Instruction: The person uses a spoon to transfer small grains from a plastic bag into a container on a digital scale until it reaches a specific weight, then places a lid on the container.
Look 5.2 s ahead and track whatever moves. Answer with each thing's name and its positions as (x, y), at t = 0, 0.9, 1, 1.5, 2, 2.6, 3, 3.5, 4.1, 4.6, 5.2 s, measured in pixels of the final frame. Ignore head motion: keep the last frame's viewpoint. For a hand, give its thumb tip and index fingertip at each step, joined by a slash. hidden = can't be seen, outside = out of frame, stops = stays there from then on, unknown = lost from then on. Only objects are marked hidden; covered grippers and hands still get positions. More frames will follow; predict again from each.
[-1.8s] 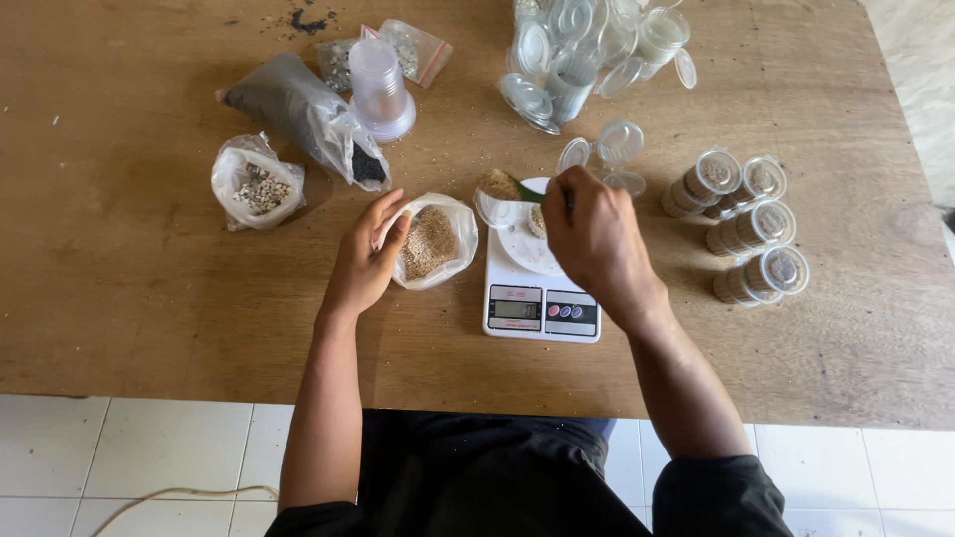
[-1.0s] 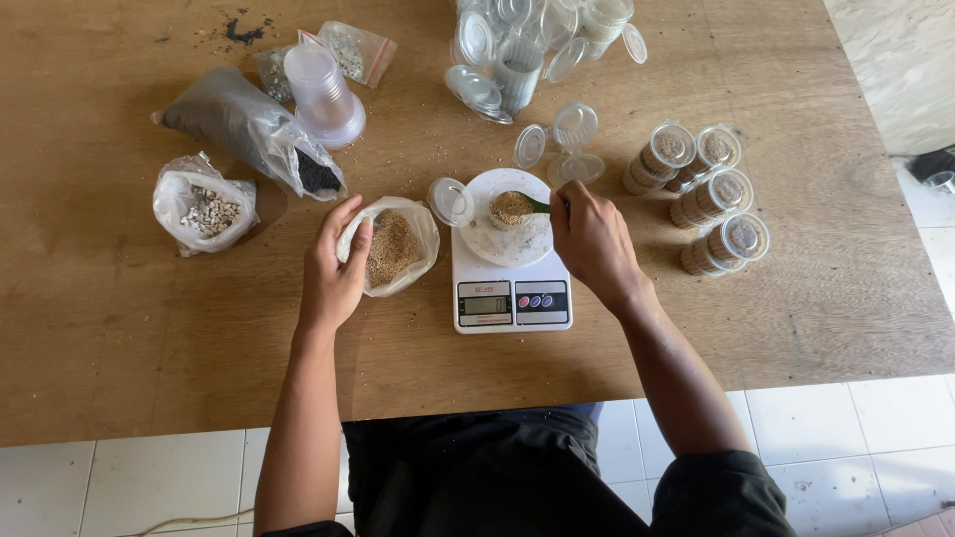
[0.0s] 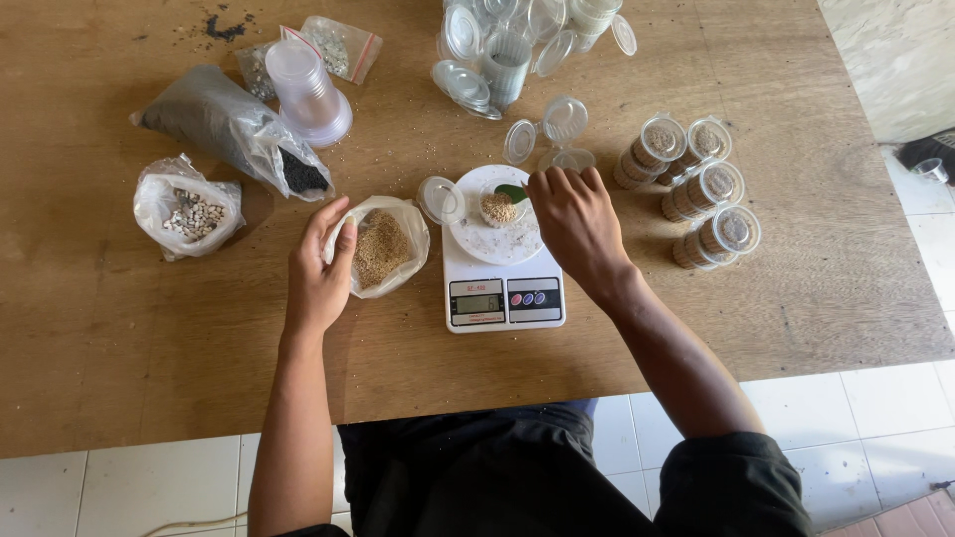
green plastic spoon: (516, 192) (522, 198) (527, 192) (485, 192) (408, 250) (397, 241) (392, 246) (392, 249) (399, 243) (396, 246) (401, 240)
left hand: (353, 222)/(348, 194) (353, 223)/(351, 196) (353, 223)/(351, 196) (343, 232)/(337, 194) (345, 268)/(347, 188) (348, 273)/(348, 190) (341, 271)/(344, 189) (342, 268)/(338, 186) (340, 258)/(331, 188) stops
right hand: (536, 188)/(542, 198) (537, 189)/(540, 194) (543, 187)/(544, 189) (514, 205)/(511, 199) (432, 260)/(418, 258) (427, 256)/(412, 253) (419, 252)/(415, 257) (405, 251)/(405, 254) (414, 243)/(411, 244) (413, 248)/(407, 246) (432, 242)/(423, 241)

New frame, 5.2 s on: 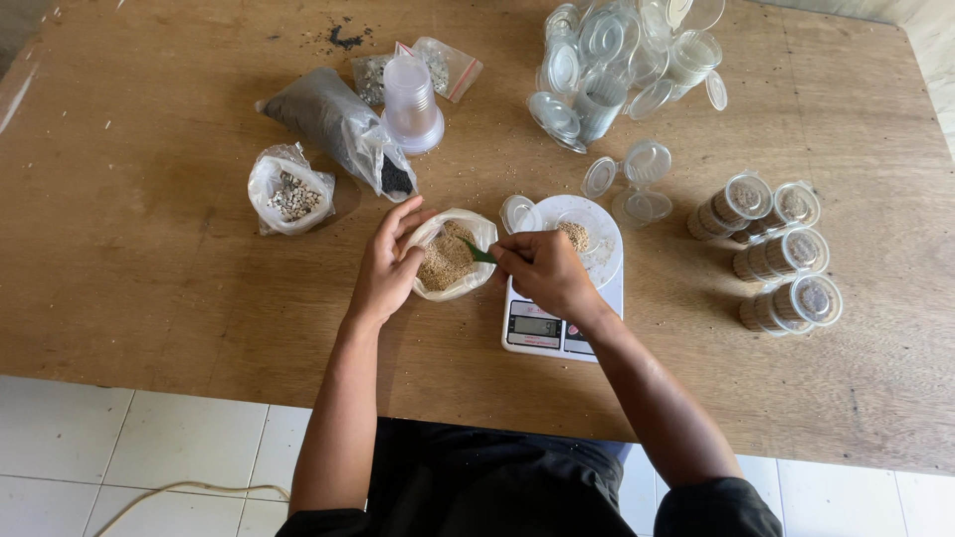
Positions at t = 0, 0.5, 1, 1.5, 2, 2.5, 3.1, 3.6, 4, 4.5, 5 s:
green plastic spoon: (477, 252) (566, 213) (611, 238) (606, 240) (603, 232) (613, 222) (602, 224) (490, 270) (478, 263) (470, 270) (468, 266)
left hand: (420, 255)/(422, 195) (425, 254)/(426, 198) (430, 249)/(430, 198) (428, 250)/(429, 200) (428, 250)/(428, 199) (426, 249)/(427, 198) (427, 250)/(431, 197) (426, 268)/(439, 196) (432, 287)/(447, 197) stops
right hand: (507, 258)/(496, 256) (591, 217)/(579, 217) (636, 239)/(627, 239) (628, 238)/(621, 236) (625, 236)/(622, 237) (639, 232)/(628, 241) (621, 244)/(619, 240) (511, 281)/(504, 281) (503, 276)/(497, 277) (488, 273)/(490, 284) (486, 260)/(485, 274)

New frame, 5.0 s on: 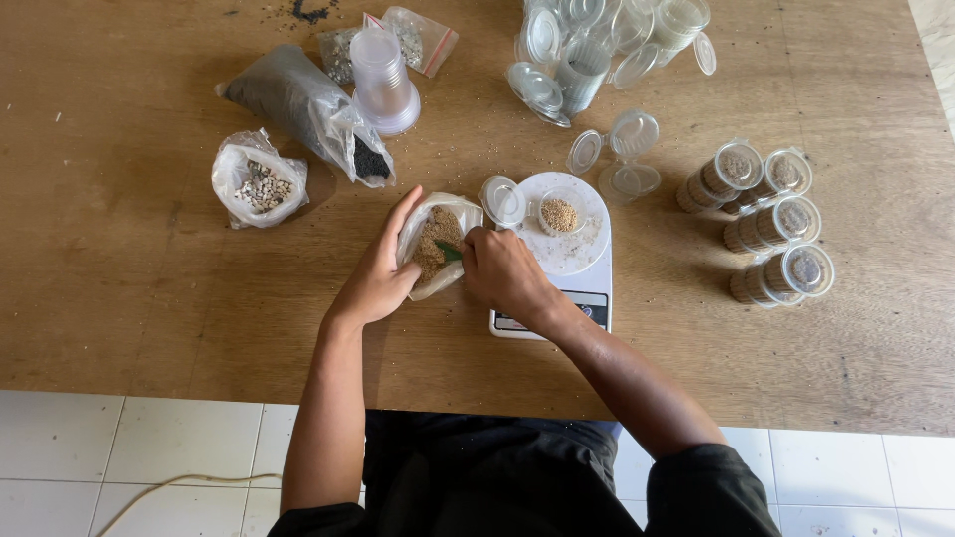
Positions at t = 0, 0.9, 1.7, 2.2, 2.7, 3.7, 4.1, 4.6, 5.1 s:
green plastic spoon: (451, 251) (458, 243) (578, 188) (582, 216) (584, 209) (598, 194) (527, 225) (449, 244) (442, 244)
left hand: (410, 270)/(418, 179) (404, 262)/(413, 178) (410, 255)/(412, 178) (414, 250)/(412, 181) (414, 248)/(411, 180) (415, 249)/(412, 183) (411, 250)/(410, 184) (399, 265)/(416, 187) (400, 262)/(419, 180)
right hand: (468, 244)/(469, 258) (482, 237)/(481, 245) (603, 186)/(601, 197) (609, 212)/(607, 217) (605, 206)/(608, 209) (622, 203)/(618, 210) (551, 231)/(551, 228) (475, 250)/(470, 252) (478, 254)/(464, 246)

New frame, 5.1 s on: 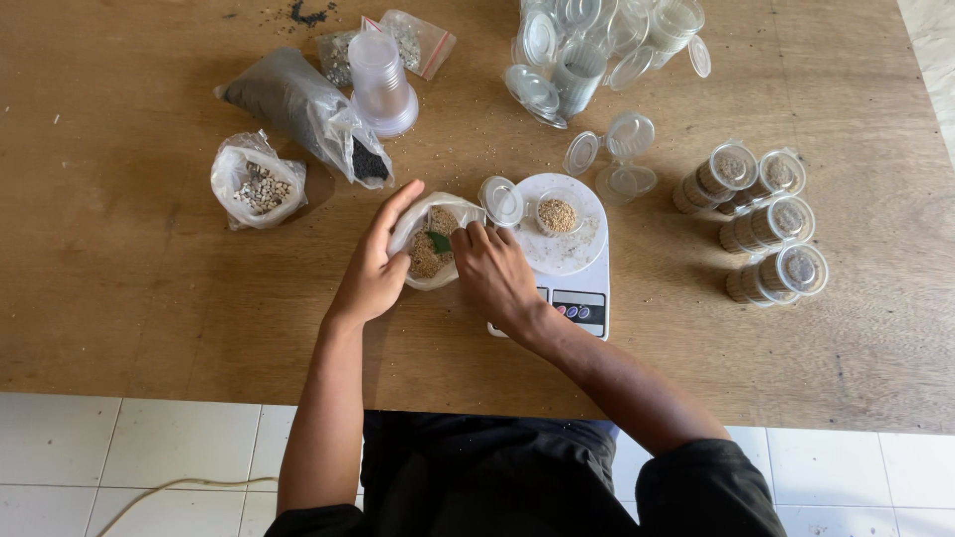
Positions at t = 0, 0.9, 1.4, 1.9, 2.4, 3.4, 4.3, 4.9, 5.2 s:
green plastic spoon: (442, 242) (443, 249) (446, 250) (449, 245) (447, 246) (448, 243) (575, 174) (580, 214) (580, 212)
left hand: (400, 259)/(419, 177) (404, 266)/(402, 183) (396, 255)/(397, 183) (399, 256)/(413, 190) (401, 249)/(408, 186) (404, 248)/(401, 190) (404, 245)/(406, 189) stops
right hand: (477, 252)/(463, 244) (465, 254)/(460, 254) (461, 244)/(466, 257) (463, 246)/(470, 252) (468, 250)/(466, 255) (469, 243)/(475, 252) (599, 179)/(604, 193) (597, 212)/(600, 226) (595, 209)/(600, 218)

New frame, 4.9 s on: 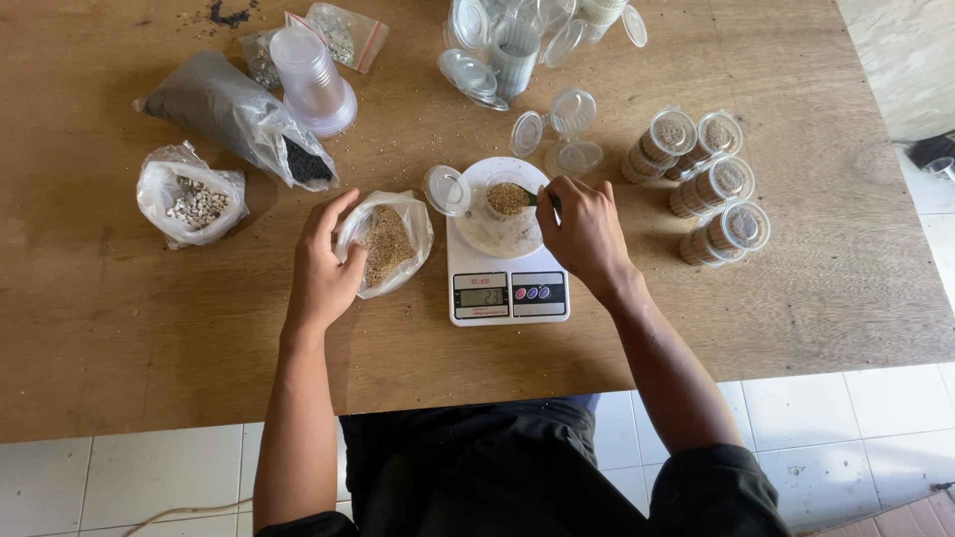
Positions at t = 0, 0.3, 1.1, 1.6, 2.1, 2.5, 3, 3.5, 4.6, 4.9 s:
green plastic spoon: (527, 198) (526, 196) (531, 176) (528, 193) (514, 185) (425, 241) (395, 237) stops
left hand: (351, 248)/(352, 188) (350, 248)/(351, 190) (351, 251)/(352, 191) (352, 250)/(353, 192) (353, 247)/(338, 181) (350, 246)/(335, 176) (338, 258)/(337, 184) (339, 251)/(312, 186) (338, 249)/(330, 190) (339, 248)/(334, 193)
right hand: (543, 194)/(548, 208) (540, 191)/(546, 200) (554, 175)/(560, 191) (551, 185)/(555, 208) (535, 191)/(539, 195) (457, 244)/(457, 250) (428, 246)/(419, 249) (432, 255)/(421, 250) (407, 243)/(415, 254) (414, 237)/(421, 248)

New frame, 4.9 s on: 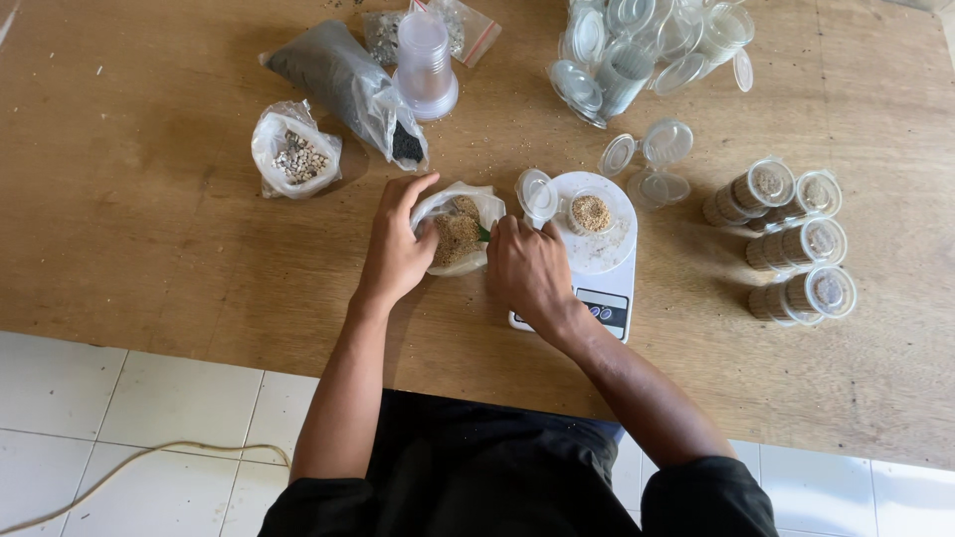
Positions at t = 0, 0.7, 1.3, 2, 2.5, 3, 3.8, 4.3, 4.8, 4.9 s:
green plastic spoon: (480, 233) (485, 232) (494, 222) (618, 180) (616, 216) (614, 214) (619, 197) (635, 186) (613, 194) (588, 203)
left hand: (426, 225)/(436, 171) (443, 214)/(442, 171) (449, 215)/(449, 176) (456, 219)/(456, 176) (455, 218)/(456, 175) (455, 218)/(457, 176) (454, 217)/(456, 175) (455, 217)/(457, 177) (445, 219)/(444, 175) (437, 227)/(447, 178)
right hand: (499, 229)/(501, 242) (502, 229)/(505, 241) (517, 224)/(522, 236) (639, 183)/(642, 205) (636, 214)/(639, 231) (631, 210)/(636, 221) (638, 197)/(649, 206) (652, 192)/(660, 206) (634, 199)/(638, 210) (609, 210)/(613, 218)

